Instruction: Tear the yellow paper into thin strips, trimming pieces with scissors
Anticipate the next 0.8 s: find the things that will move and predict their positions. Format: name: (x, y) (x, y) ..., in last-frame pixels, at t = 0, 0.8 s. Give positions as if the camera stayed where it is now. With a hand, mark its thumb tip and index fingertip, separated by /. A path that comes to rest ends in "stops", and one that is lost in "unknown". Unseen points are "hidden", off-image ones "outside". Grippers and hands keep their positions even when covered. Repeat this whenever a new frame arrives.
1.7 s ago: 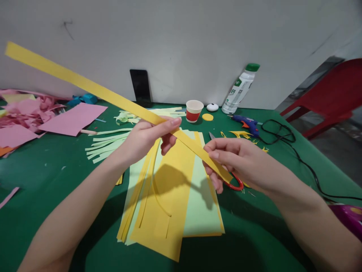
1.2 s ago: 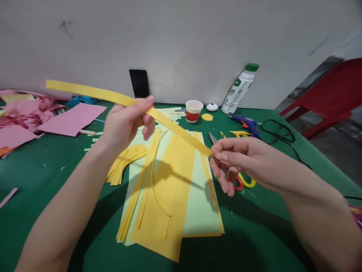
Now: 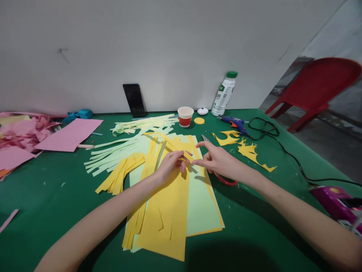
long wide yellow paper strip: (173, 147) (161, 136)
scissors with red and yellow handles: (219, 165) (229, 152)
left hand: (186, 150)/(191, 158) (172, 142)/(174, 141)
right hand: (194, 159)/(195, 150) (230, 154)/(227, 157)

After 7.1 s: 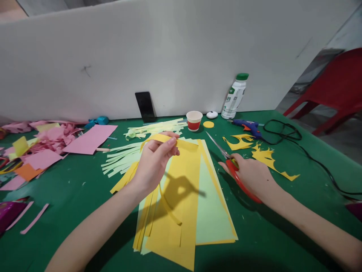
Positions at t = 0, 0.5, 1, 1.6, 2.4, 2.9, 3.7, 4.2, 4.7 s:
long wide yellow paper strip: (158, 138) (170, 154) (197, 160) (186, 179) (208, 198) (192, 203) (190, 188) (191, 205) (192, 213)
thin curved yellow paper strip: (161, 191) (161, 191) (161, 191) (161, 191) (161, 191) (163, 180) (158, 174) stops
left hand: (177, 137)/(177, 139) (195, 158)/(192, 152) (210, 237)/outside (212, 145)/(218, 155) (211, 263)/(202, 260) (188, 175)/(178, 184) unknown
right hand: (223, 163)/(231, 162) (219, 169)/(213, 166) (234, 148)/(239, 158) (226, 119)/(235, 128) (198, 141)/(194, 142) (186, 168)/(195, 175) (190, 167)/(197, 175) (190, 169)/(196, 177) (190, 170)/(197, 177)

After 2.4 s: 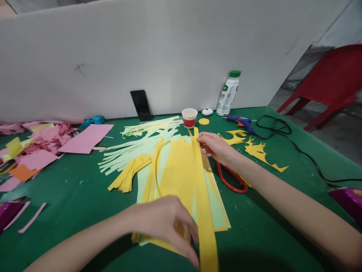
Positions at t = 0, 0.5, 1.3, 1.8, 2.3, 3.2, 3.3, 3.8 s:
long wide yellow paper strip: (201, 189) (187, 195) (186, 182) (187, 197) (187, 205) stops
thin curved yellow paper strip: (156, 175) (159, 175) (155, 169) (155, 169) (155, 169) (157, 180) (158, 180) (152, 182)
left hand: (203, 245)/(195, 244) (183, 169)/(173, 178) unknown
right hand: (192, 136)/(189, 138) (181, 163)/(190, 169) (185, 162)/(192, 170) stops

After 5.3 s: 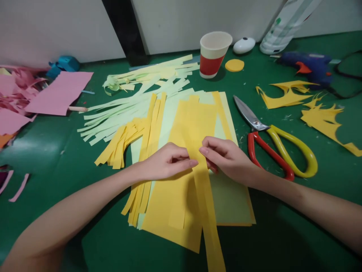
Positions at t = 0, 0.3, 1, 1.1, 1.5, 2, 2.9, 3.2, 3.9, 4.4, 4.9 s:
long wide yellow paper strip: (205, 196) (206, 196) (206, 195) (207, 194) (213, 189) (212, 187) (208, 183) (207, 179) (208, 175) (207, 177) (207, 170)
left hand: (199, 162)/(175, 166) (199, 159)/(177, 169) (199, 158)/(175, 164) (198, 156)/(175, 164) (198, 155)/(186, 170) (198, 155)/(188, 170) (200, 161)/(191, 174) (199, 157)/(188, 173) (197, 153)/(187, 168) (198, 156)/(188, 170) (198, 154)/(190, 169)

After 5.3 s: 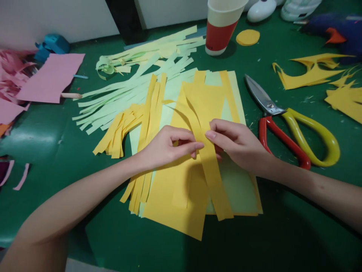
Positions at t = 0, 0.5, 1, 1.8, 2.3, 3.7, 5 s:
long wide yellow paper strip: (208, 155) (207, 154) (208, 152) (203, 142) (201, 138) (197, 134) (191, 119)
left hand: (205, 149)/(196, 160) (206, 147)/(193, 163) (208, 150)/(191, 166) (203, 143)/(191, 160) (201, 140)/(188, 160) (205, 150)/(179, 164) (203, 141)/(185, 157)

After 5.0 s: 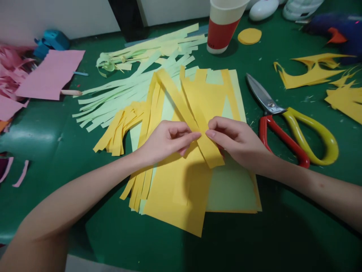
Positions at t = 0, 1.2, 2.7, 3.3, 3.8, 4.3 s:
long wide yellow paper strip: (192, 117) (197, 103) (195, 89) (205, 87) (210, 83) (197, 93)
left hand: (204, 138)/(186, 154) (203, 138)/(184, 152) (202, 135)/(192, 150) (203, 135)/(192, 152) (201, 133)/(192, 146) (201, 142)/(192, 154)
right hand: (204, 132)/(212, 141) (205, 129)/(214, 137) (205, 130)/(214, 137) (205, 132)/(217, 141) (205, 128)/(219, 137) (196, 141)/(208, 137)

